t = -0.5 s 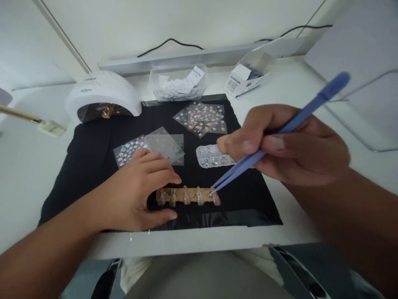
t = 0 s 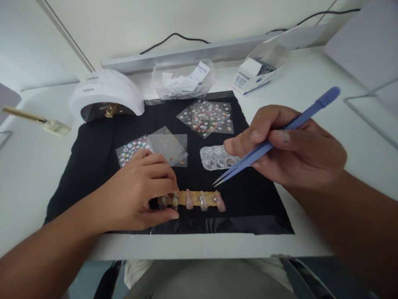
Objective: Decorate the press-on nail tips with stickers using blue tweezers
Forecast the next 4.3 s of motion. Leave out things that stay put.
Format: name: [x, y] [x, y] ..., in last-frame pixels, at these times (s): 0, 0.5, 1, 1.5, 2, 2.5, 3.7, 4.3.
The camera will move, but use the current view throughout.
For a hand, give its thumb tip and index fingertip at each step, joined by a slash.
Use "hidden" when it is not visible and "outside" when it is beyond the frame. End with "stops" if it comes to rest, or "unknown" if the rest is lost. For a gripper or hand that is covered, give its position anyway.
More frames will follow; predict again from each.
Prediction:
blue tweezers: [279, 137] [274, 140] [276, 139] [278, 138] [273, 128] [287, 141] hidden [309, 145]
left hand: [178, 208]/[177, 196] [166, 196]/[186, 208] [169, 196]/[184, 208] [164, 192]/[186, 203] [127, 120]/[124, 114] [137, 151]/[136, 136] [127, 149]/[122, 136] [124, 145]/[125, 134]
right hand: [272, 131]/[258, 140] [264, 135]/[254, 145] [266, 136]/[255, 143] [270, 131]/[258, 143] [271, 120]/[251, 136] [259, 139]/[244, 145] unknown

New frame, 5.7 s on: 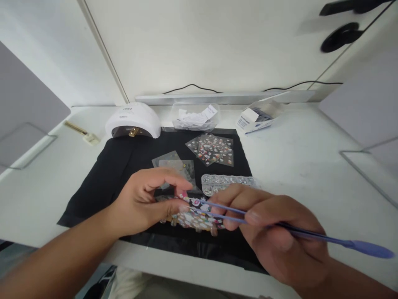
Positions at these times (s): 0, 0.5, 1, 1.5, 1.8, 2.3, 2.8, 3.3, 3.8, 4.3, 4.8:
blue tweezers: [286, 229] [259, 229] [273, 223] [273, 222] [273, 222] [268, 225] [268, 232] [282, 217] [286, 214] [271, 222] [259, 233]
clear sheet of white and colorful cartoon stickers: [194, 214] [183, 220] [193, 211] [190, 210] [188, 209] [186, 209] [186, 220] [192, 199] [192, 193] [186, 197] [177, 229]
left hand: [189, 206]/[194, 192] [188, 201]/[190, 182] [184, 203]/[191, 185] [184, 199]/[196, 190] [181, 199]/[192, 193] [182, 200]/[196, 194] [187, 202]/[181, 186] [181, 202]/[177, 168] [175, 190]/[166, 164] [176, 193]/[180, 177] [175, 210]/[191, 200]
right hand: [273, 235]/[246, 223] [263, 241]/[230, 223] [274, 229]/[243, 216] [286, 226]/[252, 216] [288, 229]/[254, 218] [279, 238]/[246, 222] [280, 249]/[238, 231] [288, 225]/[259, 210] [294, 220]/[262, 206] [281, 234]/[244, 220] [281, 254]/[233, 241]

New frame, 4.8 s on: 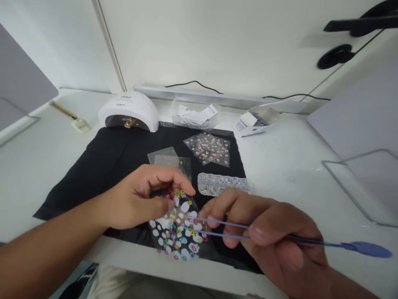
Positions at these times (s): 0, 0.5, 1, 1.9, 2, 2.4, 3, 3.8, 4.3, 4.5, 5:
blue tweezers: [283, 238] [259, 241] [253, 232] [314, 249] [305, 250] [291, 237] [307, 249] [301, 238] [300, 235] stops
clear sheet of white and colorful cartoon stickers: [178, 227] [166, 225] [163, 228] [200, 160] [195, 161] [189, 166] [187, 168] [187, 170] [189, 172] stops
left hand: [174, 206]/[193, 196] [175, 211]/[189, 181] [178, 188]/[188, 160] [196, 204]/[189, 173] [195, 201]/[188, 173] [195, 222]/[191, 188] [192, 208]/[191, 185] [194, 209]/[189, 202] [189, 210]/[189, 209] [191, 212]/[191, 211] [187, 213]/[191, 214]
right hand: [305, 261]/[255, 245] [264, 262]/[224, 258] [257, 244]/[224, 241] [326, 252]/[289, 239] [317, 251]/[282, 238] [310, 239]/[267, 231] [339, 262]/[278, 248] [324, 265]/[261, 230] [323, 257]/[263, 233] [322, 256]/[263, 232] [321, 252]/[265, 233]

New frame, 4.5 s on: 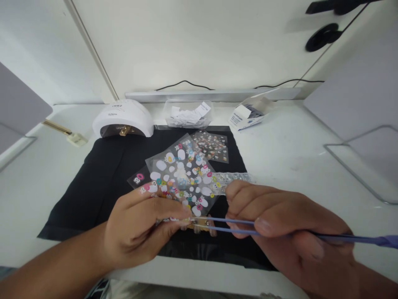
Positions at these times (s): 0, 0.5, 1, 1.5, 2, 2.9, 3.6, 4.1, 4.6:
blue tweezers: [295, 233] [298, 232] [300, 235] [295, 233] [295, 233] [292, 229] [285, 229] [288, 228] [286, 226]
clear sheet of white and colorful cartoon stickers: [182, 176] [182, 178] [184, 181] [189, 186] [189, 187] [193, 195] stops
left hand: [187, 217]/[188, 215] [184, 217]/[188, 218] [187, 222]/[192, 224] [187, 221]/[190, 227] [185, 224]/[189, 229] [189, 226]/[192, 232] [190, 234]/[194, 240] [191, 236]/[191, 238] [191, 239]/[193, 239]
right hand: [320, 253]/[256, 233] [319, 248]/[259, 233] [316, 243]/[261, 237] [309, 244]/[254, 240] [316, 248]/[262, 243] [329, 245]/[262, 252] [316, 228]/[258, 245] [308, 230]/[261, 244] [312, 229]/[261, 242]

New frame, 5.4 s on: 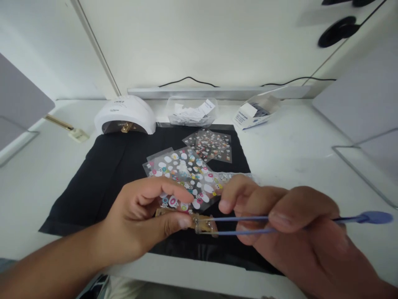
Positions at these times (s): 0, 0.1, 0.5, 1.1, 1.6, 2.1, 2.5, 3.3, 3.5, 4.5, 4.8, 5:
blue tweezers: [292, 223] [294, 222] [299, 223] [298, 234] [292, 236] [289, 228] [289, 227] [288, 222] [288, 223] [288, 216] [286, 214] [285, 214]
left hand: [193, 220]/[193, 205] [194, 218]/[194, 204] [193, 213]/[200, 209] [191, 214]/[198, 211] [193, 217]/[197, 219] [191, 220]/[199, 224] [195, 223]/[199, 227] [195, 226]/[201, 230] [196, 224]/[204, 227] [196, 228]/[201, 208] [196, 224]/[201, 207] [197, 223]/[202, 207]
right hand: [340, 219]/[276, 234] [331, 219]/[273, 232] [328, 220]/[266, 229] [327, 250]/[265, 238] [319, 259]/[259, 241] unknown

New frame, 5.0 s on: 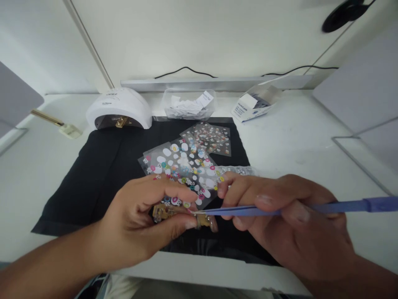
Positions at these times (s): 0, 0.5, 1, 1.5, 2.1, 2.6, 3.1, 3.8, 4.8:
blue tweezers: [296, 209] [293, 210] [273, 192] [230, 187] [211, 177] [192, 169] stops
clear sheet of white and colorful cartoon stickers: [183, 171] [181, 169] [176, 159] [166, 160] stops
small pink and white sticker: [190, 211] [190, 220] [194, 216] [179, 221] [172, 221] [169, 213] [168, 211] stops
left hand: [197, 219]/[201, 203] [193, 219]/[200, 199] [187, 199]/[187, 182] [144, 167]/[146, 147] [178, 233]/[184, 204] [181, 222]/[181, 211] [181, 219]/[181, 210] [182, 218]/[181, 212] [183, 216]/[185, 208]
right hand: [298, 204]/[264, 210] [288, 203]/[262, 209] [273, 179]/[252, 191] [216, 182]/[210, 192] [196, 176]/[196, 189] [178, 174]/[183, 185] stops

